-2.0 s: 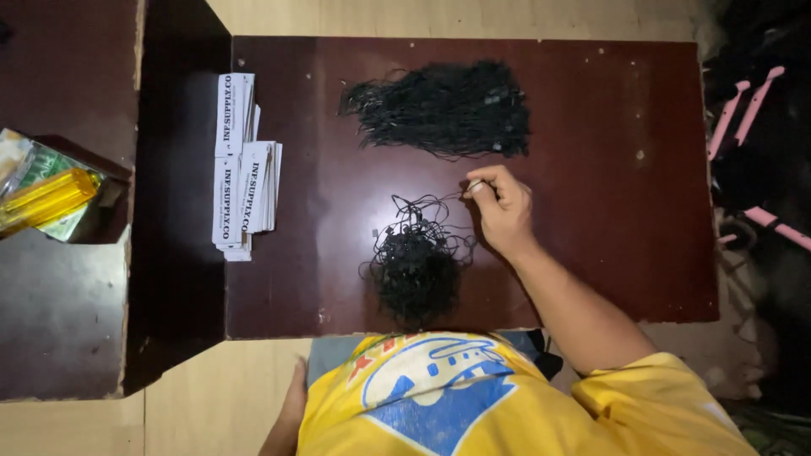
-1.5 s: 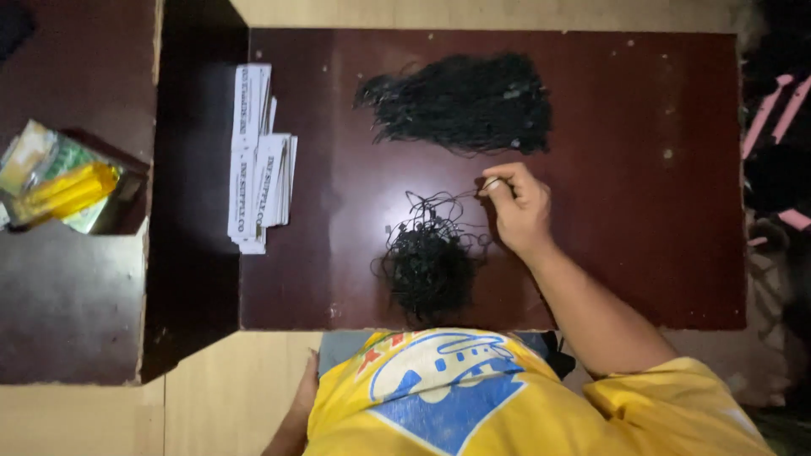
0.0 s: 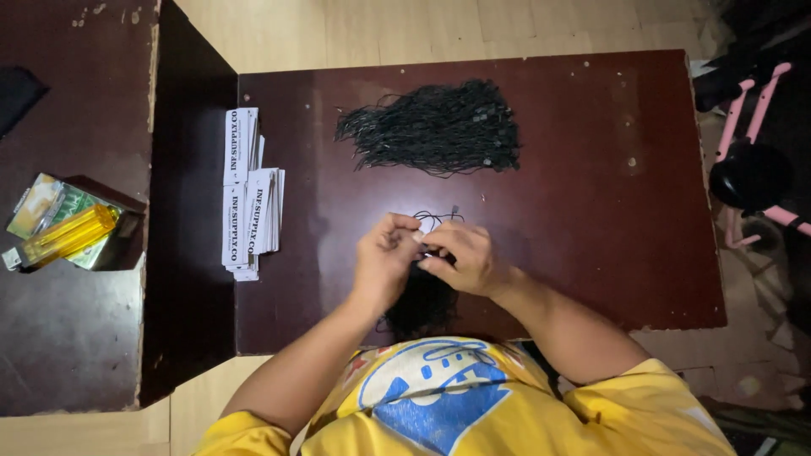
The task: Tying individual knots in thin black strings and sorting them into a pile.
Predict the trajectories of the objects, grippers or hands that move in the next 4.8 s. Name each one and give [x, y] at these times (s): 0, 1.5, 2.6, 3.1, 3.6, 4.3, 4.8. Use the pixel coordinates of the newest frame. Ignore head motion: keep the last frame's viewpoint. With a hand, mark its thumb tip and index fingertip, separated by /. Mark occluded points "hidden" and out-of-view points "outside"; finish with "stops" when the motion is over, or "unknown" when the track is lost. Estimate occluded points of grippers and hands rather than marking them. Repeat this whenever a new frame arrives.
thin black string: [424, 241] [435, 176] [427, 171] [427, 171] [427, 171] [427, 171] hidden
thin black string: hidden [435, 216] [435, 215] [441, 231] [439, 182] stops
left hand: [417, 236]/[418, 228] [375, 181]/[366, 183] [406, 205]/[406, 179] [449, 249]/[448, 208] [382, 192]/[380, 193] [426, 231]/[422, 210] [381, 196]/[396, 180]
right hand: [419, 255]/[423, 239] [500, 180]/[499, 170] [462, 208]/[453, 200] [449, 220]/[453, 223] [504, 171]/[503, 177] [483, 197]/[478, 197] [479, 196]/[472, 185]

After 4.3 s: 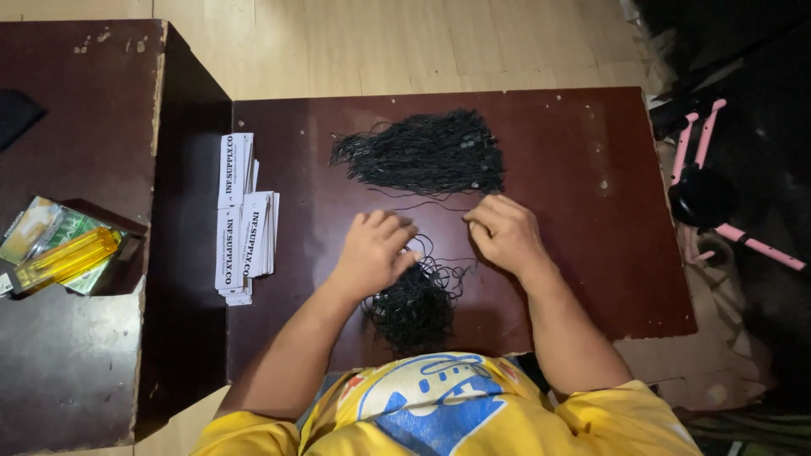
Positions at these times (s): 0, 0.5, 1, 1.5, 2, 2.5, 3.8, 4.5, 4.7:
left hand: [420, 250]/[415, 231] [375, 218]/[391, 202] [374, 224]/[386, 222] [383, 223]/[395, 219] [395, 230]/[386, 197] [396, 231]/[388, 201] [401, 233]/[410, 229] [409, 240]/[414, 229] [409, 240]/[413, 229]
right hand: [472, 217]/[468, 217] [468, 217]/[462, 207] [418, 255]/[418, 254] [418, 255]/[424, 257] [470, 210]/[467, 197] [474, 210]/[477, 204] [418, 262]/[433, 260] [421, 254]/[437, 254] [424, 250]/[436, 252]

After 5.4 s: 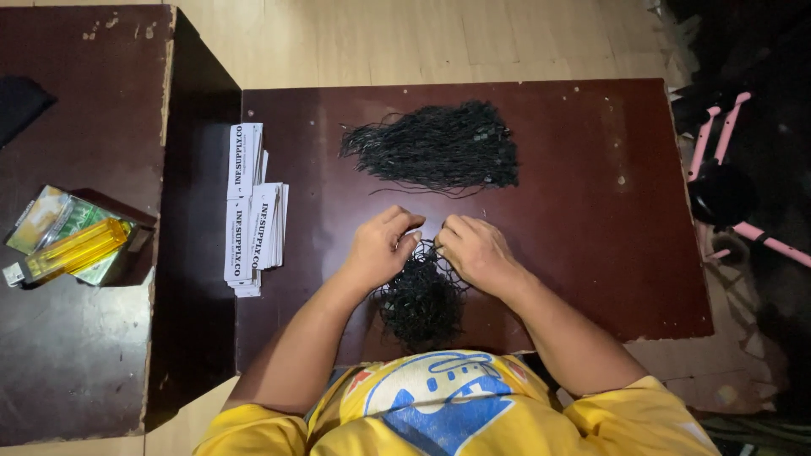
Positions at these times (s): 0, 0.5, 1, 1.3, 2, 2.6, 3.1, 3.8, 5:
left hand: [418, 234]/[423, 224] [418, 235]/[423, 224] [418, 235]/[423, 225] [418, 235]/[423, 225] [418, 234]/[422, 225] [417, 235]/[422, 225] [417, 235]/[423, 225] [417, 236]/[423, 226] [451, 269]/[452, 226]
right hand: [435, 247]/[449, 247] [433, 250]/[446, 248] [434, 250]/[446, 249] [431, 252]/[445, 251] [444, 239]/[447, 239] [449, 234]/[436, 230] [447, 236]/[444, 237] [444, 238]/[440, 237] [445, 243]/[442, 244]

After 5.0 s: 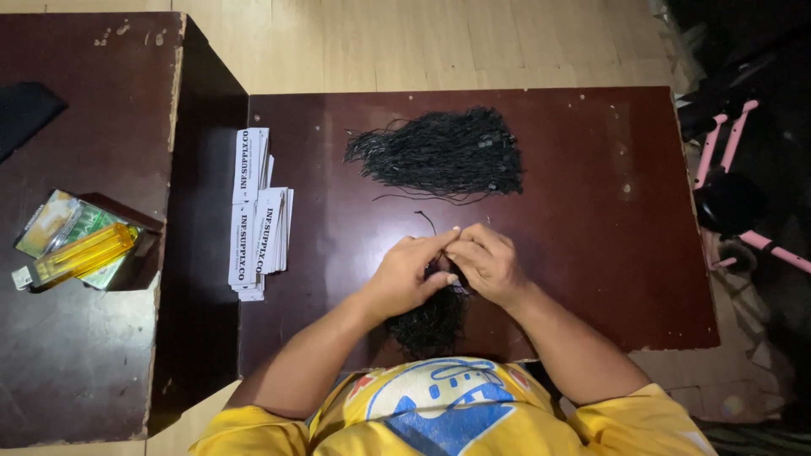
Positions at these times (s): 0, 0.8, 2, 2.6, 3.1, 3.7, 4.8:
thin black string: [444, 251] [439, 208] [441, 208] [444, 203] [446, 202] [444, 196] [440, 196]
left hand: [455, 274]/[456, 231] [384, 212]/[380, 212] [381, 213]/[378, 212] [403, 223]/[400, 211] [408, 226]/[405, 211] [423, 236]/[417, 213] [406, 270]/[402, 260]
right hand: [450, 248]/[446, 250] [498, 205]/[496, 202] [500, 208]/[499, 204] [510, 206]/[495, 198] [504, 205]/[497, 202] [489, 214]/[483, 203] [446, 247]/[439, 247]

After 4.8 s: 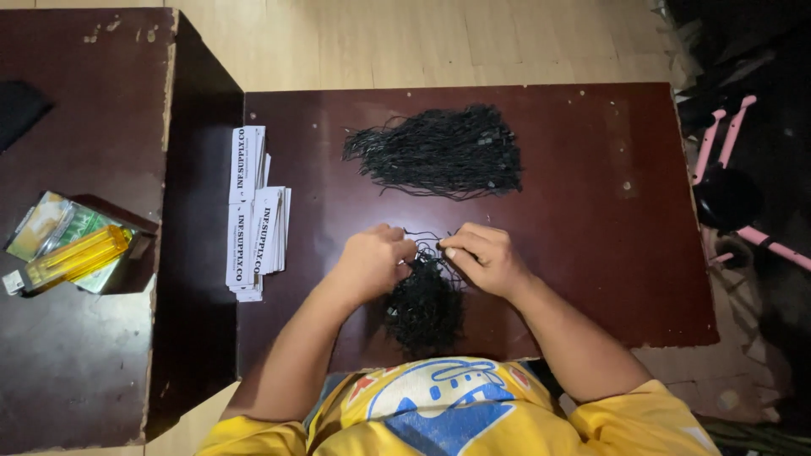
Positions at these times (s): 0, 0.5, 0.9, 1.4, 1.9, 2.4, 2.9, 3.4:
thin black string: [426, 241] [433, 241] [433, 253] [433, 249] [427, 241] [437, 249] [441, 251] [434, 233]
left hand: [406, 269]/[403, 258] [421, 254]/[417, 239] [430, 256]/[427, 241] [431, 251]/[429, 242] [417, 247]/[420, 234] [441, 260]/[437, 256] [442, 275]/[437, 275] [414, 246]/[410, 255]
right hand: [447, 247]/[440, 247] [449, 250]/[441, 246] [430, 277]/[434, 269] [434, 259]/[437, 260] [444, 256]/[440, 256] [449, 250]/[440, 249] [456, 239]/[447, 238] [465, 239]/[458, 237]

